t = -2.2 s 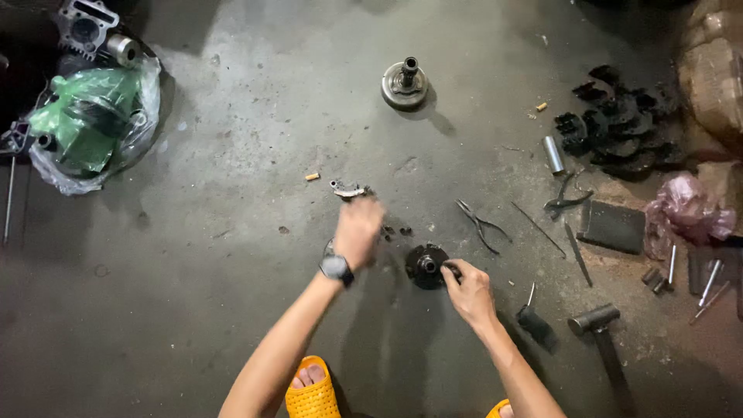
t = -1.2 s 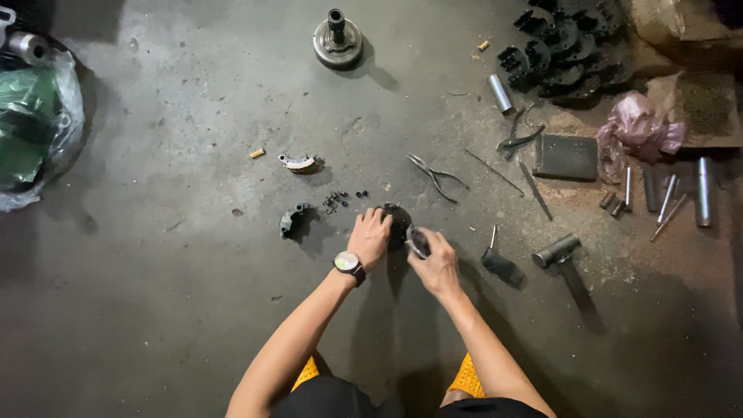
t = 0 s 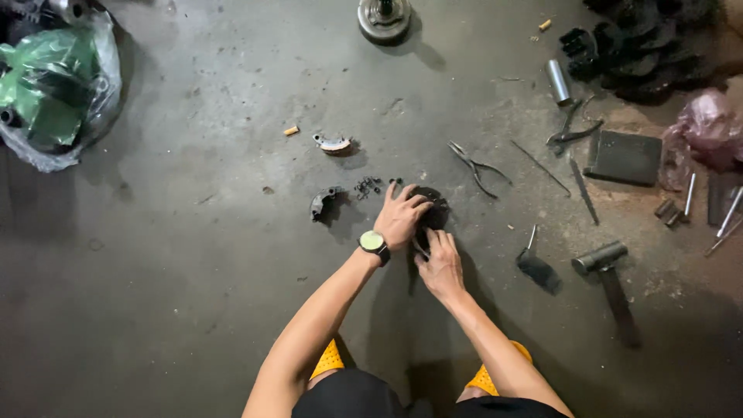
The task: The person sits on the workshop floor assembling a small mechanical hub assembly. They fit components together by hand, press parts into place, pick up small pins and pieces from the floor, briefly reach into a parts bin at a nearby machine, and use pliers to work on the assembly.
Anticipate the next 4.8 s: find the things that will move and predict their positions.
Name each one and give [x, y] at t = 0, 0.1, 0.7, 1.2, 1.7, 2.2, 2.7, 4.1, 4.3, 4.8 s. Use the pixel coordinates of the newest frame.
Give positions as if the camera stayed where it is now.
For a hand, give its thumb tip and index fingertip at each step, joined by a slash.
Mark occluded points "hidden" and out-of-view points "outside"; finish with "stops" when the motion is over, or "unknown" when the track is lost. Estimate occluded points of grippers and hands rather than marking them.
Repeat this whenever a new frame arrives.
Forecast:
round black clutch hub plate: [428, 209] [423, 214] [416, 213] [412, 215] stops
curved clutch shoe: [421, 244] [418, 243] [452, 216] [394, 207] [380, 227] [376, 229] [384, 230] [438, 230] [428, 236] [394, 239]
curved clutch shoe: [336, 146] [336, 146] [336, 146] [336, 146] [336, 146] [336, 146] [336, 146] [336, 146] [336, 146] [378, 171]
needle-nose pliers: [475, 167] [475, 167] [475, 167] [453, 172] [434, 208] [435, 198] [427, 217] [478, 186] stops
left hand: [417, 218]/[429, 203] [409, 220]/[422, 202] [415, 215]/[415, 199] [394, 211]/[400, 200] [396, 214]/[402, 216] [395, 215]/[401, 216] [395, 219]/[403, 218] [410, 216]/[409, 199] [407, 221]/[408, 204] [364, 177]/[370, 151]
right hand: [417, 257]/[426, 229] [415, 256]/[426, 226] [426, 228]/[441, 209] [449, 188]/[467, 172] [438, 227]/[436, 216] [439, 218]/[436, 212] [435, 232]/[436, 228] [428, 246]/[432, 217] [419, 254]/[424, 225] [411, 246]/[420, 222]

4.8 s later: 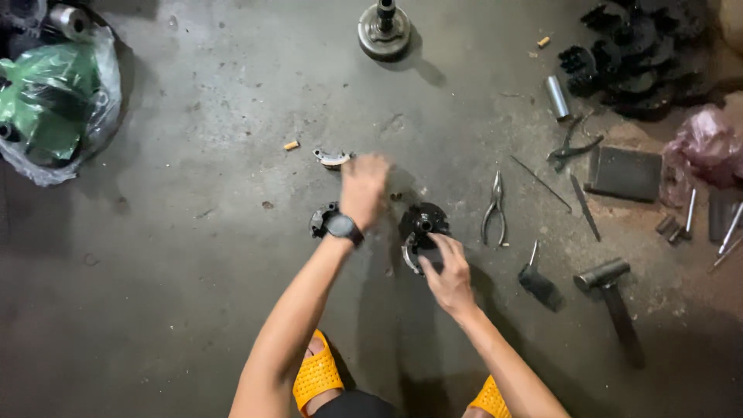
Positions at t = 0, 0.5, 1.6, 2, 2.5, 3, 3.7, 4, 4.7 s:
curved clutch shoe: [412, 254] [427, 262] [427, 262] [427, 262] [427, 262] [427, 262] hidden hidden hidden
curved clutch shoe: [387, 184] [440, 211] [390, 227] [390, 227] [387, 222] [383, 217] stops
curved clutch shoe: [331, 159] [331, 159] [331, 159] [373, 160] [467, 229] [454, 243] [444, 247] [444, 246] [440, 241]
left hand: [378, 187]/[386, 161] [441, 217]/[433, 202] [376, 191]/[377, 164] [378, 174]/[372, 151] [423, 231]/[415, 221] [412, 242]/[413, 229] stops
right hand: [424, 258]/[433, 234] [462, 218]/[443, 213] [438, 251]/[445, 229] [466, 227]/[457, 219] [456, 242]/[469, 220] [441, 251]/[447, 226] [434, 259]/[442, 231] stops

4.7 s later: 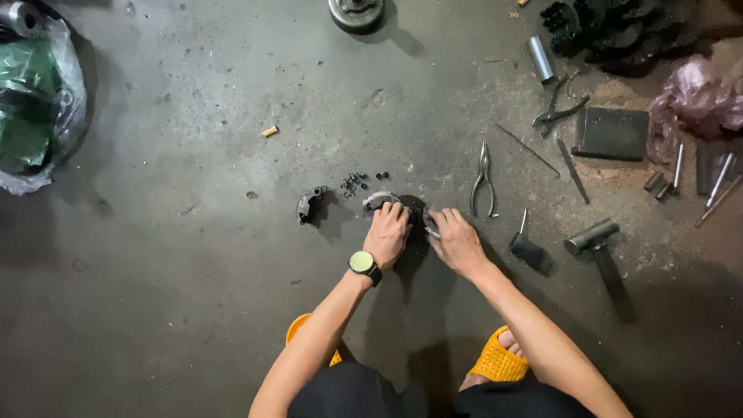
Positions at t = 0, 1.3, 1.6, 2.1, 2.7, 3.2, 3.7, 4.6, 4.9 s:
round black clutch hub plate: [411, 216] [409, 213] [410, 215] [409, 215] [410, 214] [413, 228] [413, 246] [414, 219] [405, 218]
curved clutch shoe: hidden hidden [396, 230] [409, 237] [422, 236] [451, 258] [459, 342] [412, 239] [406, 233]
curved clutch shoe: [378, 200] hidden [395, 202] [395, 201] [397, 201] hidden hidden hidden hidden
curved clutch shoe: [431, 225] [427, 213] [428, 213] [427, 211] [429, 209] [430, 219] [422, 231] [429, 206] [420, 206]
left hand: [408, 229]/[408, 212] [416, 220]/[391, 196] [381, 224]/[369, 218] [392, 241]/[369, 192] [394, 237]/[391, 188] [416, 260]/[425, 198] [416, 290]/[419, 207] [405, 242]/[400, 200] [410, 239]/[383, 198]
right hand: [434, 239]/[431, 212] [443, 230]/[445, 197] [444, 228]/[447, 196] [444, 223]/[444, 195] [468, 218]/[465, 195] [478, 212]/[477, 194] [470, 215]/[467, 200] [420, 189]/[422, 175] [414, 200]/[435, 179]

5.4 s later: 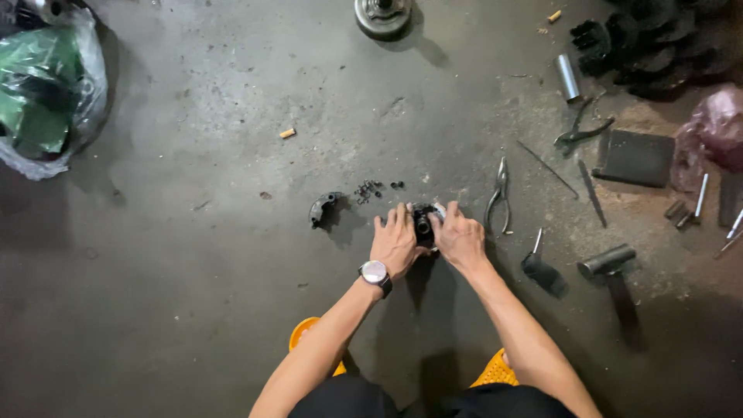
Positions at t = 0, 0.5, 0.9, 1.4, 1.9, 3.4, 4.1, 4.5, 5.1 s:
needle-nose pliers: [500, 193] [500, 193] [500, 193] [500, 193] [500, 193] [493, 191] [447, 228] [462, 212] [493, 202]
small black rubber ring: [401, 185] [401, 185] [445, 183] hidden hidden hidden hidden hidden hidden
left hand: [427, 252]/[405, 205] [418, 242]/[403, 206] [416, 248]/[400, 205] [416, 240]/[402, 202] [422, 250]/[403, 202] [423, 250]/[401, 204] [426, 251]/[401, 206] [425, 250]/[400, 206] [423, 258]/[401, 206]
right hand: [431, 216]/[450, 213] [418, 193]/[411, 173] [438, 185]/[443, 178] [431, 220]/[436, 214] [430, 221]/[431, 214] [475, 207]/[504, 196] [444, 236]/[454, 235] [460, 225]/[465, 228] [450, 215]/[449, 202]

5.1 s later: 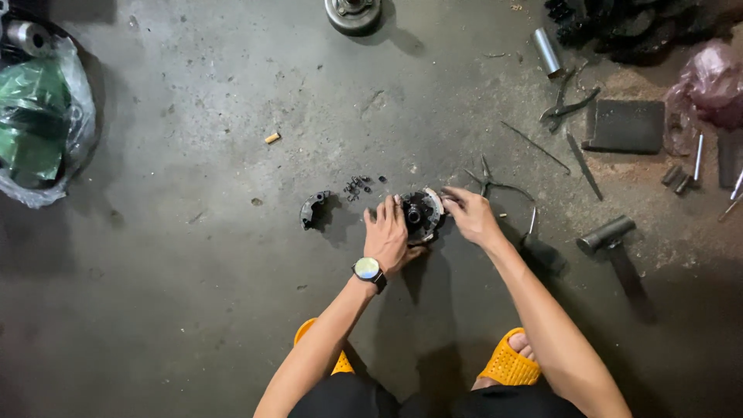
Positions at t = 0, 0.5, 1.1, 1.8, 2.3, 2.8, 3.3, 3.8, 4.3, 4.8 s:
curved clutch shoe: [434, 203] [433, 208] [423, 240] stops
small black rubber ring: [382, 179] [382, 179] [382, 179] [382, 179] [424, 170] hidden hidden hidden hidden hidden
left hand: [422, 248]/[395, 198] [418, 248]/[397, 198] [387, 230]/[401, 186] [431, 244]/[395, 206] [419, 249]/[395, 200] [422, 245]/[398, 197] stops
right hand: [448, 201]/[445, 188] [434, 199]/[435, 194] [448, 227]/[452, 224] [423, 190]/[439, 180] [421, 174]/[422, 166] [427, 212]/[425, 202] stops

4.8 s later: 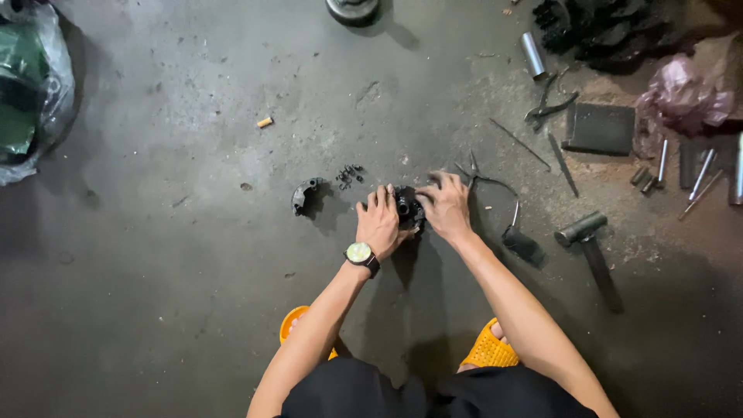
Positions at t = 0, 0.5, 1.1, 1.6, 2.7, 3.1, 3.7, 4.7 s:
left hand: [412, 233]/[388, 185] [412, 237]/[387, 184] [380, 226]/[402, 183] [406, 228]/[389, 181] stops
right hand: [419, 197]/[419, 190] [433, 191]/[432, 177] [442, 230]/[430, 230] [412, 190]/[429, 179] [359, 171]/[371, 164] [392, 167]/[393, 159] [418, 191]/[414, 185] [420, 195]/[417, 191]

